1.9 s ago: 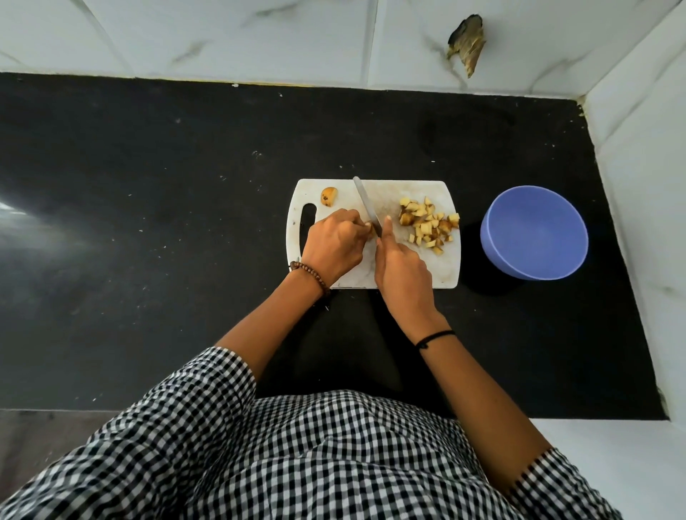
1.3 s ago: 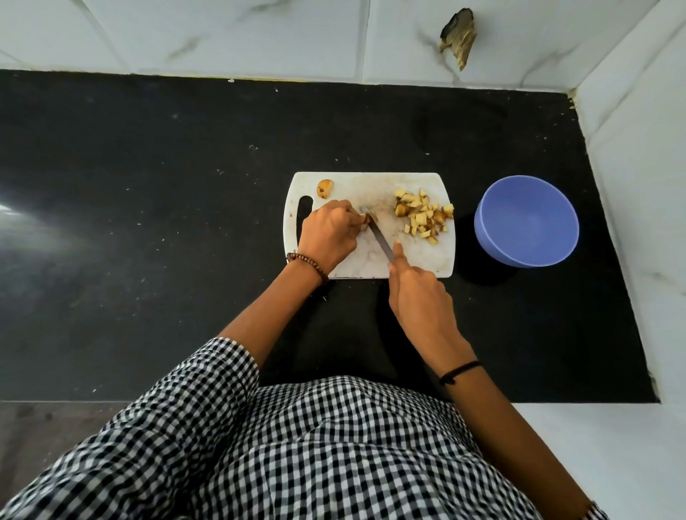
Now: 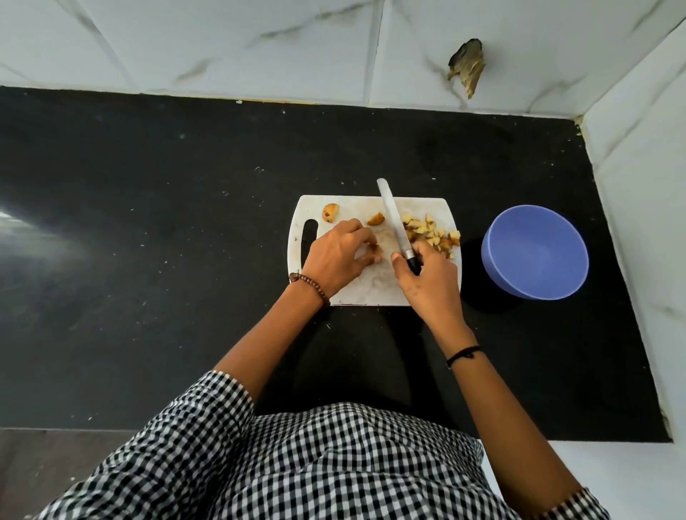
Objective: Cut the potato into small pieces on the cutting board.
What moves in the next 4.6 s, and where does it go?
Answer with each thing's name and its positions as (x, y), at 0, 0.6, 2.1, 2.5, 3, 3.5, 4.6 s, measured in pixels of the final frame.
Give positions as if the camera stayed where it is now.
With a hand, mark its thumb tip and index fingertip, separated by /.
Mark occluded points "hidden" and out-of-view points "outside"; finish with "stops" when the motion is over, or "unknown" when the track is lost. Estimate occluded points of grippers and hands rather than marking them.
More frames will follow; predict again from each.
black-handled knife: (403, 239) (400, 253) (378, 243) (403, 281) (418, 273) (417, 272) (397, 229)
small potato piece: (375, 249) (378, 249) (374, 251) (373, 250) (373, 253) (360, 224) (378, 245)
left hand: (378, 256)/(372, 243) (376, 262)/(374, 242) (371, 255)/(373, 250) (374, 255)/(373, 249) (370, 260)/(372, 248) (358, 236)/(357, 228) (373, 250)/(376, 247)
right hand: (393, 253)/(401, 262) (400, 263)/(399, 268) (384, 256)/(385, 263) (411, 293)/(414, 303) (419, 291)/(433, 301) (421, 295)/(433, 302) (381, 248)/(388, 243)

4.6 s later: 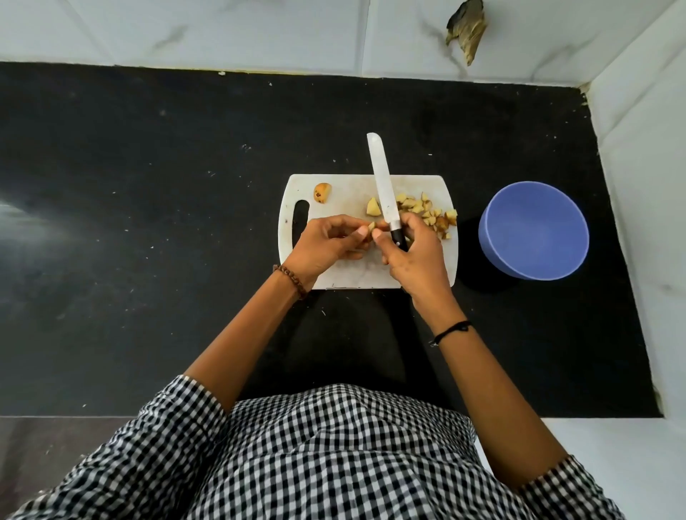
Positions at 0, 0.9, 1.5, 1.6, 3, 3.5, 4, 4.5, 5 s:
black-handled knife: (390, 209) (372, 245) (365, 247) (362, 247) (395, 247) (405, 236) (401, 227) (388, 235) (375, 245)
small potato piece: (371, 226) (358, 236) (357, 235) (357, 234) (359, 236) (385, 246) (370, 230) stops
left hand: (366, 232)/(369, 229) (357, 241)/(353, 231) (353, 241)/(352, 235) (353, 241)/(353, 234) (355, 242)/(352, 233) (385, 256)/(384, 239) (367, 233)/(370, 225) (367, 237)/(363, 235) (366, 235)/(364, 233)
right hand: (374, 229)/(381, 224) (375, 269)/(380, 242) (366, 283)/(374, 250) (364, 288)/(373, 252) (382, 257)/(393, 261) (390, 254)/(403, 254) (376, 243)/(402, 241) (391, 246)/(393, 255) (376, 264)/(382, 256)

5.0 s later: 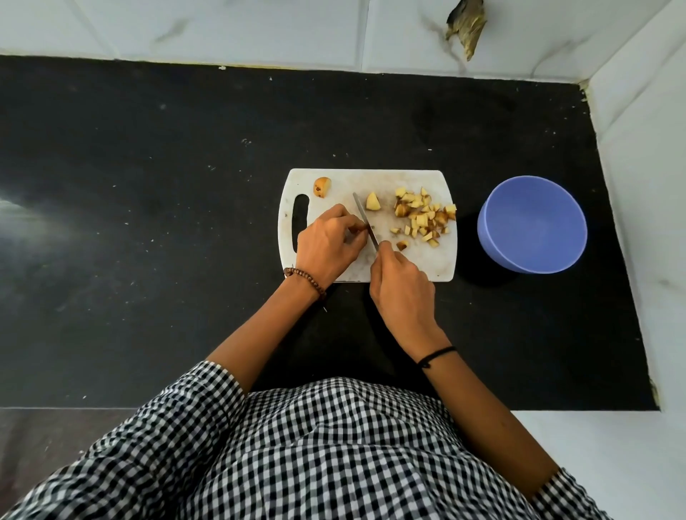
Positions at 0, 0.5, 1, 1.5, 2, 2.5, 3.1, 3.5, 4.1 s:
black-handled knife: (374, 239) (389, 264) (396, 266) (388, 267) (416, 257) (403, 240) (396, 246) (390, 245) (390, 246)
potato wedge: (373, 202) (373, 202) (373, 202) (373, 202) (373, 202) (369, 211) (365, 229) stops
left hand: (365, 229)/(363, 227) (364, 229)/(360, 227) (366, 230)/(359, 228) (355, 228)/(356, 222) (374, 210)/(360, 192) (375, 219)/(369, 203) (368, 238)/(364, 220) (368, 231)/(362, 217) (357, 221)/(356, 219)
right hand: (376, 257)/(381, 250) (393, 279)/(399, 284) (403, 284)/(409, 292) (394, 283)/(401, 291) (423, 278)/(429, 289) (407, 257)/(411, 268) (400, 263)/(404, 279) (394, 263)/(396, 276) (395, 262)/(397, 277)

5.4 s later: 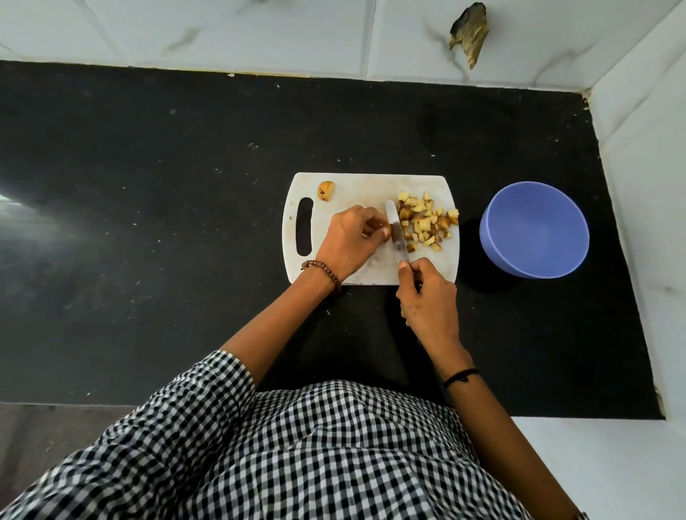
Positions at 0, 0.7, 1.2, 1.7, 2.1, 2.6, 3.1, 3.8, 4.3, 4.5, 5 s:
black-handled knife: (400, 244) (403, 244) (402, 239) (397, 240) (397, 238) (393, 227) (398, 261) (418, 248) (403, 217) (392, 215) (389, 212)
right hand: (403, 261)/(402, 277) (405, 259)/(402, 263) (402, 253)/(406, 236) (396, 257)/(405, 230) (398, 254)/(404, 232) (389, 238)/(397, 215) (399, 275)/(402, 251) (405, 258)/(420, 275) (381, 236)/(398, 233) (372, 233)/(388, 227) (377, 226)/(387, 227)

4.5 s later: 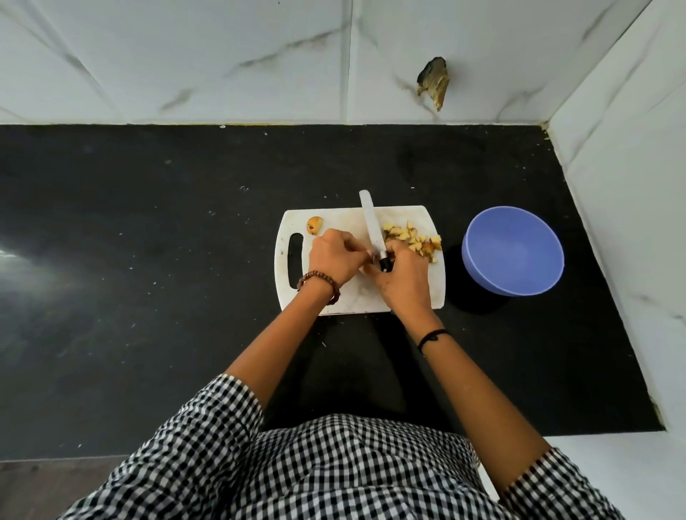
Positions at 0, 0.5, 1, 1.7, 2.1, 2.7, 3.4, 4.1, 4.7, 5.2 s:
black-handled knife: (378, 244) (375, 241) (381, 267) (373, 262) (370, 256) (367, 257) (395, 301) (386, 291) (392, 289) (396, 283)
left hand: (367, 254)/(364, 254) (364, 251)/(360, 247) (364, 247)/(362, 246) (362, 244)/(361, 244) (360, 244)/(361, 245) (356, 245)/(357, 250) (350, 252)/(356, 247) (354, 254)/(358, 245) (357, 254)/(363, 245) (326, 246)/(328, 236)
right hand: (360, 262)/(375, 256) (364, 255)/(375, 256) (377, 278)/(385, 253) (371, 287)/(383, 253) (368, 281)/(381, 248) (369, 289)/(381, 251) (399, 320)/(405, 291) (388, 310)/(391, 285) (392, 306)/(397, 279) (397, 301)/(400, 288)

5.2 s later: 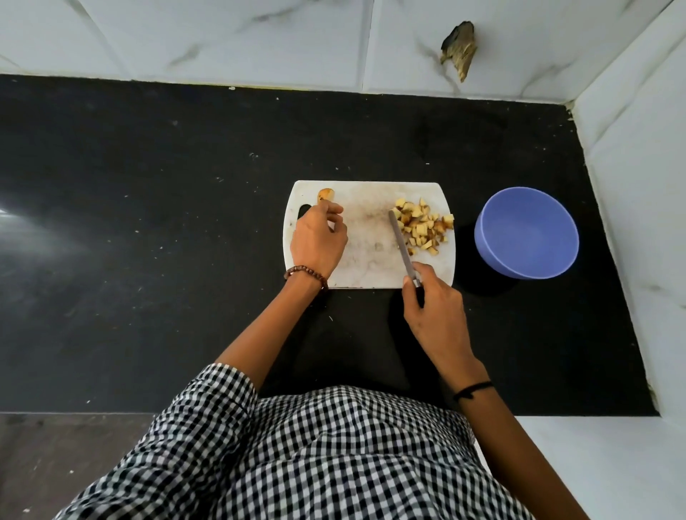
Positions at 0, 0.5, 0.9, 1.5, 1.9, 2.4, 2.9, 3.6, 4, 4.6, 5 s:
black-handled knife: (406, 261) (376, 240) (385, 233) (375, 234) (373, 234) (370, 234) (364, 220) (375, 254) (391, 272) (391, 209) (378, 190)
potato chunk with dark spot: (326, 195) (328, 196) (359, 219) (362, 223) (360, 222) (361, 221) (361, 221) (365, 221) (364, 223) (363, 221) (327, 199)
left hand: (337, 220)/(339, 209) (336, 197)/(326, 183) (360, 221)/(362, 196) (359, 225)/(358, 218) (354, 226)/(357, 221) (351, 230)/(358, 221) (355, 232)/(357, 227) (350, 230)/(356, 222) (356, 225)/(356, 219) (349, 228)/(353, 215) (331, 200)/(329, 189)
right hand: (407, 278)/(410, 265) (375, 254)/(378, 246) (384, 246)/(387, 243) (374, 248)/(377, 257) (374, 248)/(376, 251) (369, 258)/(379, 255) (364, 238)/(370, 230) (382, 279)/(382, 272) (397, 291)/(403, 302) (371, 239)/(385, 229) (358, 216)/(377, 211)

